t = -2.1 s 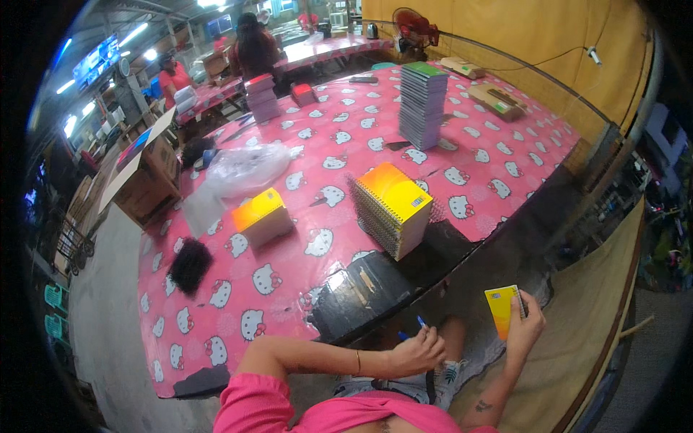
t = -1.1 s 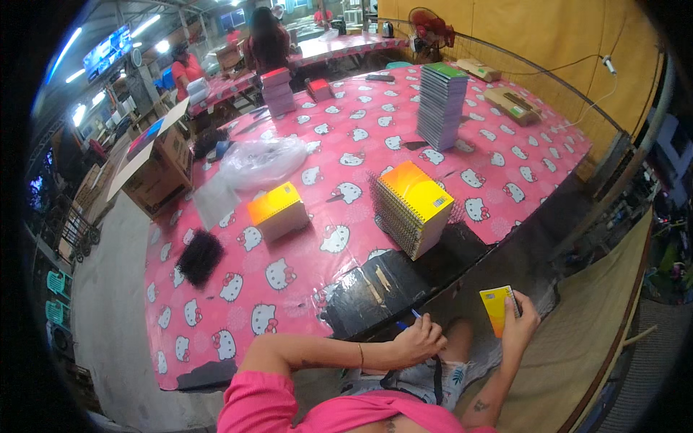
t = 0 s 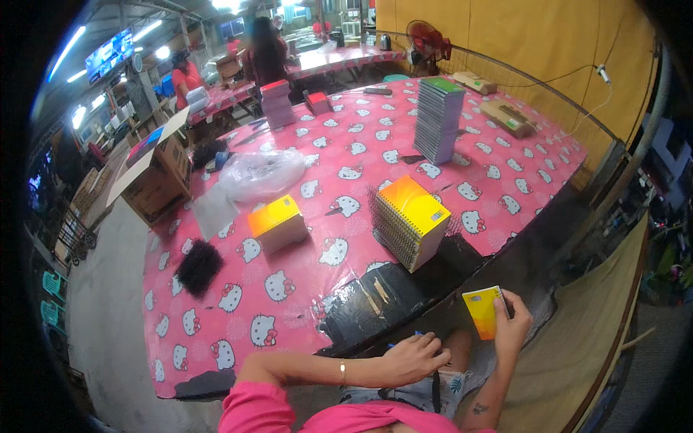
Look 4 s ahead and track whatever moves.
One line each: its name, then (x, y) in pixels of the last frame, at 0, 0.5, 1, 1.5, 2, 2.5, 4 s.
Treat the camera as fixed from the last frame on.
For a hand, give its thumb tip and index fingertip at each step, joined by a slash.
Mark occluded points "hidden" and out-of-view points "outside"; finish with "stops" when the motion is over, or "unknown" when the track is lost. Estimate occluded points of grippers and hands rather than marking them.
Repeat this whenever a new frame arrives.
yellow-orange notebook: (484, 312) (468, 290) (473, 293) (470, 296) (474, 297) (456, 224) (418, 203)
blue-handled pliers: (409, 340) (332, 294) (338, 294) (342, 303) (382, 337) (301, 282) (299, 285)
left hand: (431, 366)/(443, 353) (321, 270)/(336, 274) (332, 274)/(345, 277) (338, 280)/(347, 283) (402, 362)/(415, 354) (302, 269)/(293, 267) (280, 229)/(282, 218)
right hand: (500, 301)/(505, 293) (485, 275)/(488, 268) (489, 277)/(491, 271) (486, 281)/(487, 274) (489, 282)/(490, 275) (472, 192)/(468, 184) (371, 322)/(365, 307)

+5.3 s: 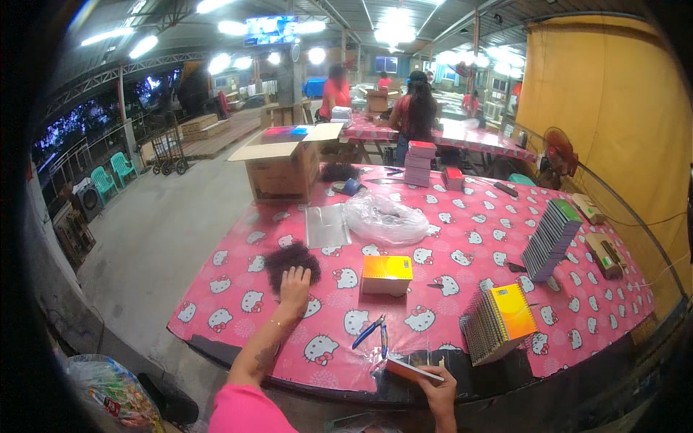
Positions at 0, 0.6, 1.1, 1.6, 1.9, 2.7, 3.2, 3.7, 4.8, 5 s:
yellow-orange notebook: (413, 372) (416, 370) (416, 371) (415, 369) (416, 371) (416, 371) (417, 371) (419, 369) (428, 380) (425, 375)
black spiral coil: (295, 280) (312, 294) (379, 357) (377, 352) (380, 354) (390, 352) (392, 352) (401, 352) (413, 356) (414, 349)
left hand: (308, 283)/(307, 267) (323, 299)/(326, 282) (384, 352)/(388, 348) (383, 355)/(385, 344) (387, 359)/(391, 350) (388, 360)/(397, 351) (394, 362)/(401, 351) (401, 363)/(404, 354) (417, 390)/(422, 354) (409, 408)/(422, 372)

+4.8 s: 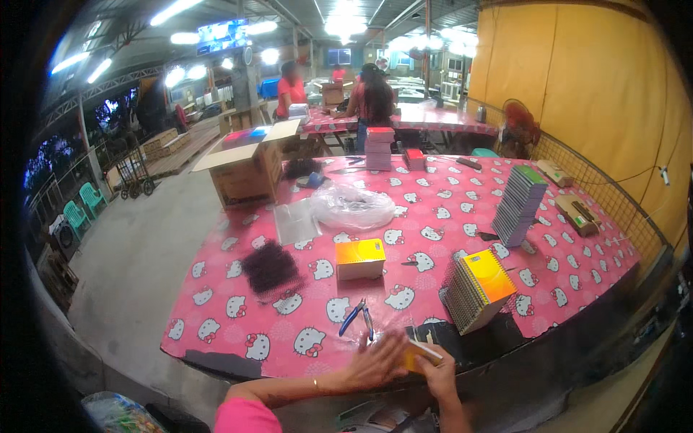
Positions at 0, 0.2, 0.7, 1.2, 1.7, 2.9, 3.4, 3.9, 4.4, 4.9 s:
blue-handled pliers: (358, 316) (358, 316) (358, 316) (358, 316) (358, 316) (374, 337) (374, 335) (381, 354) (341, 328) (340, 328)
yellow-orange notebook: (418, 355) (413, 351) (417, 352) (417, 343) (412, 352) (405, 344) (403, 340) (402, 341) (440, 318) (444, 297)
black spiral coil: (397, 334) (397, 327) (405, 338) (409, 343) (412, 347) (407, 339) (405, 335) (405, 334) (452, 307) (444, 288)
left hand: (409, 367)/(406, 331) (405, 386)/(409, 348) (412, 362)/(412, 324) (436, 370)/(439, 328) (394, 354)/(406, 347) (364, 332)/(377, 332) (372, 335)/(378, 335) (374, 343)/(388, 349) (348, 339)/(350, 324) (425, 301)/(441, 267)
right hand: (416, 358)/(419, 347) (419, 354)/(420, 343) (406, 359)/(406, 345) (418, 359)/(423, 340) (415, 362)/(422, 340) (407, 343)/(411, 336) (405, 340)/(409, 333) (403, 340)/(406, 333) (453, 323)/(458, 306) (460, 298)/(450, 279)

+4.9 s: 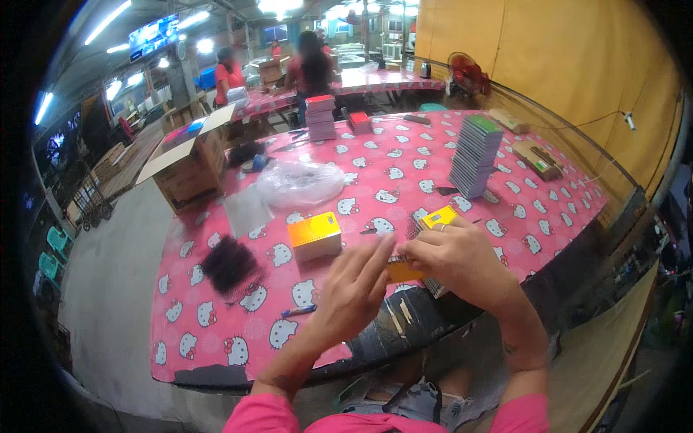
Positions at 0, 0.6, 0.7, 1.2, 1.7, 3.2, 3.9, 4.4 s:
yellow-orange notebook: (404, 268) (448, 227) (448, 229) (445, 226) (450, 233) stops
yellow-orange notebook: (314, 228) (314, 228) (314, 228) (311, 228) (380, 290) (385, 316) (385, 317) (388, 327)
black spiral coil: (403, 259) (432, 230) (432, 231) (428, 232) (435, 240) stops
black spiral coil: hidden hidden hidden hidden hidden (258, 280) (344, 315) (352, 315)
left hand: (385, 274)/(394, 237) (462, 250)/(446, 231) (459, 249)/(446, 232) (319, 245)/(321, 232) (365, 290)/(375, 278) (272, 270)/(266, 260) (353, 312)/(353, 301) (363, 321)/(364, 309)
right hand: (422, 266)/(407, 247) (464, 228)/(463, 219) (461, 231)/(461, 221) (433, 247)/(440, 243) (397, 289)/(400, 269) (398, 321)/(395, 313) (396, 323)/(391, 313) (405, 329)/(396, 318)

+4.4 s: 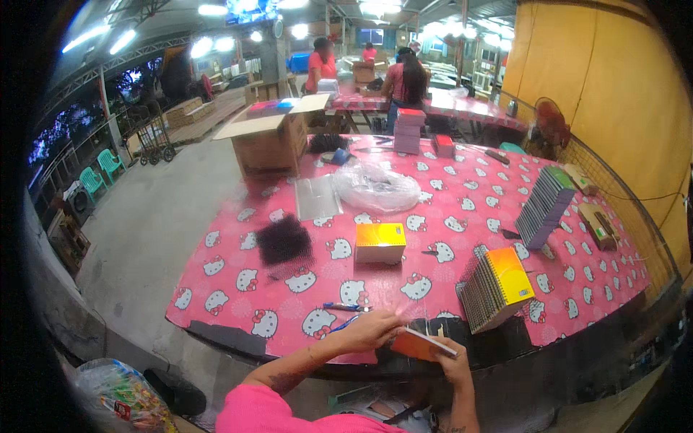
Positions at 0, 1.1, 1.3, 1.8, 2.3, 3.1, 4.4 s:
yellow-orange notebook: (422, 346) (416, 345) (426, 342) (429, 343) (435, 341) (422, 334) (414, 329)
black spiral coil: (392, 326) (406, 325) (409, 316) (416, 317) (424, 319) hidden (412, 326)
left hand: (400, 334)/(406, 323) (407, 332)/(403, 323) (420, 333)/(418, 298) (418, 351)/(422, 315) (419, 380)/(436, 344) (433, 370)/(446, 329) (403, 329)/(409, 319)
right hand: (433, 354)/(429, 341) (425, 350)/(425, 338) (428, 345)/(430, 331) (431, 346)/(435, 333) (435, 346)/(436, 334) (431, 346)/(424, 339) (412, 334)/(419, 326)

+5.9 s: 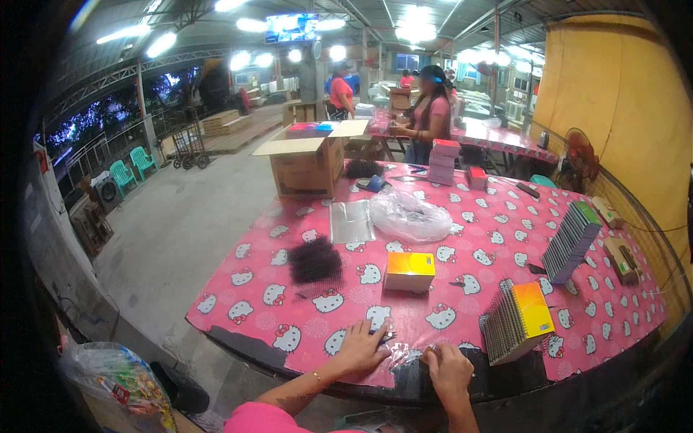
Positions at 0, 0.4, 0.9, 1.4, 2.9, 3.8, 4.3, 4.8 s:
blue-handled pliers: (381, 339) (386, 342) (413, 367) (414, 365) (371, 340) stops
yellow-orange notebook: (430, 357) (429, 357) (431, 357) (431, 359) (416, 366) (425, 366) (426, 360) (539, 299)
black spiral coil: (432, 350) (433, 350) (434, 350) hidden (411, 355) (428, 357) (428, 350) (560, 291)
left hand: (386, 344)/(385, 325) (383, 342)/(388, 342) (404, 356)/(413, 365) (404, 356)/(415, 363) (415, 358)/(420, 351) (417, 357)/(423, 342) (414, 354)/(419, 336) (434, 340)/(439, 325)
right hand: (432, 354)/(439, 351) (432, 353)/(440, 351) (431, 354)/(437, 351) (432, 353)/(435, 349) (422, 357)/(429, 357) (434, 370)/(439, 359) (438, 368)/(441, 355) (552, 310)/(560, 294)

